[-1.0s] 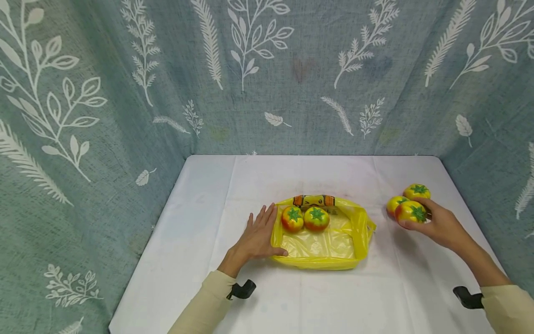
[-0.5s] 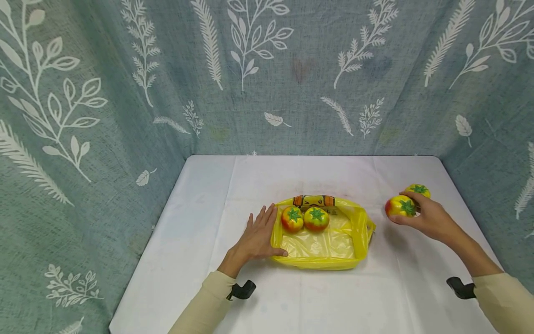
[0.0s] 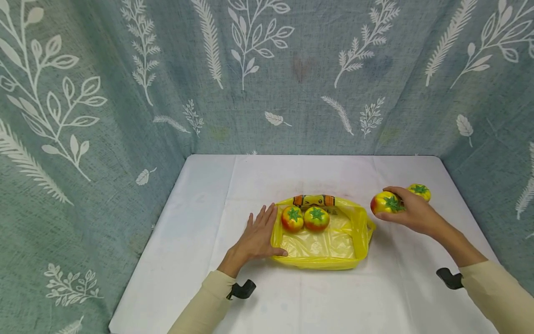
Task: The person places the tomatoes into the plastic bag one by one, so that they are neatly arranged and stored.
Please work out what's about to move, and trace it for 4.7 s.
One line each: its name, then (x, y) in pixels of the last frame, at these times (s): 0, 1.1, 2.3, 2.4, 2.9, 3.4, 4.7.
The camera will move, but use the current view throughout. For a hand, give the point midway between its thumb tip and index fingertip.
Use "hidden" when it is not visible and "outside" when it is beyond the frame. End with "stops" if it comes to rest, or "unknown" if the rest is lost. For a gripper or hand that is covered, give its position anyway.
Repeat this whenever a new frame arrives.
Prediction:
yellow-red tomato with green top: (385, 204) (350, 208) (339, 219) stops
right hand: (369, 202) (334, 207) (324, 219) (324, 219) (323, 219) (326, 217) (362, 197)

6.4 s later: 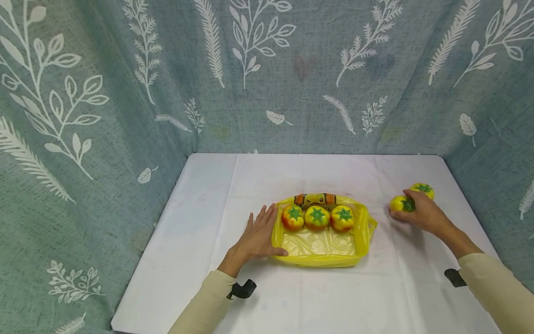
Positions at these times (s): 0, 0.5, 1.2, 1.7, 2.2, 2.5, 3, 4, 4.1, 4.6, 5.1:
yellow-red tomato with green top: (402, 206) (403, 207) (401, 209) (400, 209) (398, 206) (396, 200) (379, 196) (340, 196) (336, 197) (314, 211) (298, 231)
right hand: (387, 203) (389, 206) (388, 206) (387, 206) (384, 203) (381, 198) (363, 193) (324, 195) (320, 197) (298, 211) (284, 231)

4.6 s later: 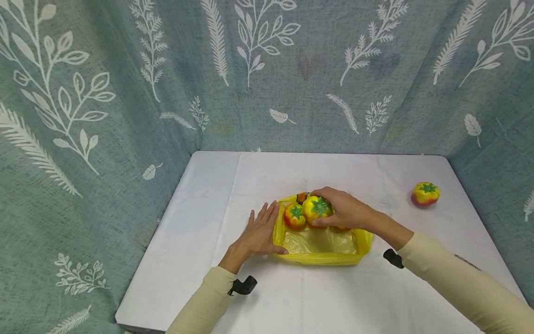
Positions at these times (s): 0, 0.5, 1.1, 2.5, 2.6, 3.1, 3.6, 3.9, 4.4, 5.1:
yellow-red tomato with green top: (316, 210) (300, 229) (295, 237) (291, 242) stops
right hand: (301, 209) (286, 228) (282, 238) (279, 241) (279, 241) (283, 236) (301, 222) (315, 208) (350, 185) (388, 178)

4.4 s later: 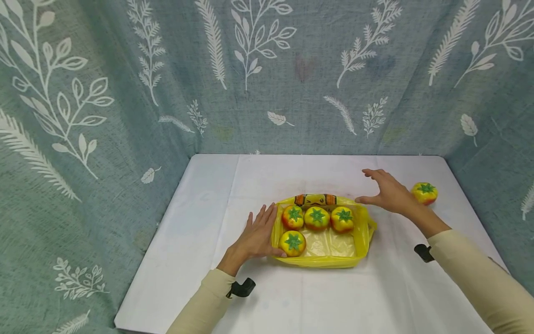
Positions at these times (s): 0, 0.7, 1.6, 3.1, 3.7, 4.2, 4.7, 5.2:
yellow-red tomato with green top: (425, 194) (425, 194) (425, 194) (423, 193) (425, 191) (427, 189) (410, 185) (388, 183)
right hand: (347, 186) (385, 178) (414, 183) (415, 189) (415, 189) (416, 186) (397, 183) (375, 183)

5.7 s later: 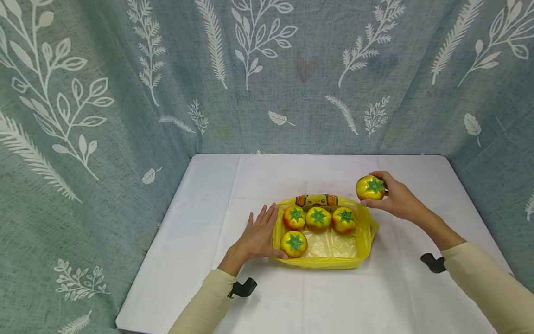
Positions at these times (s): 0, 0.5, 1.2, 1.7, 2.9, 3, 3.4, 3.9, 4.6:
yellow-red tomato with green top: (370, 189) (355, 194) (339, 207) (328, 223) (322, 240) (322, 241) (321, 243) stops
right hand: (355, 188) (340, 195) (323, 209) (312, 223) (307, 241) (307, 242) (306, 243) stops

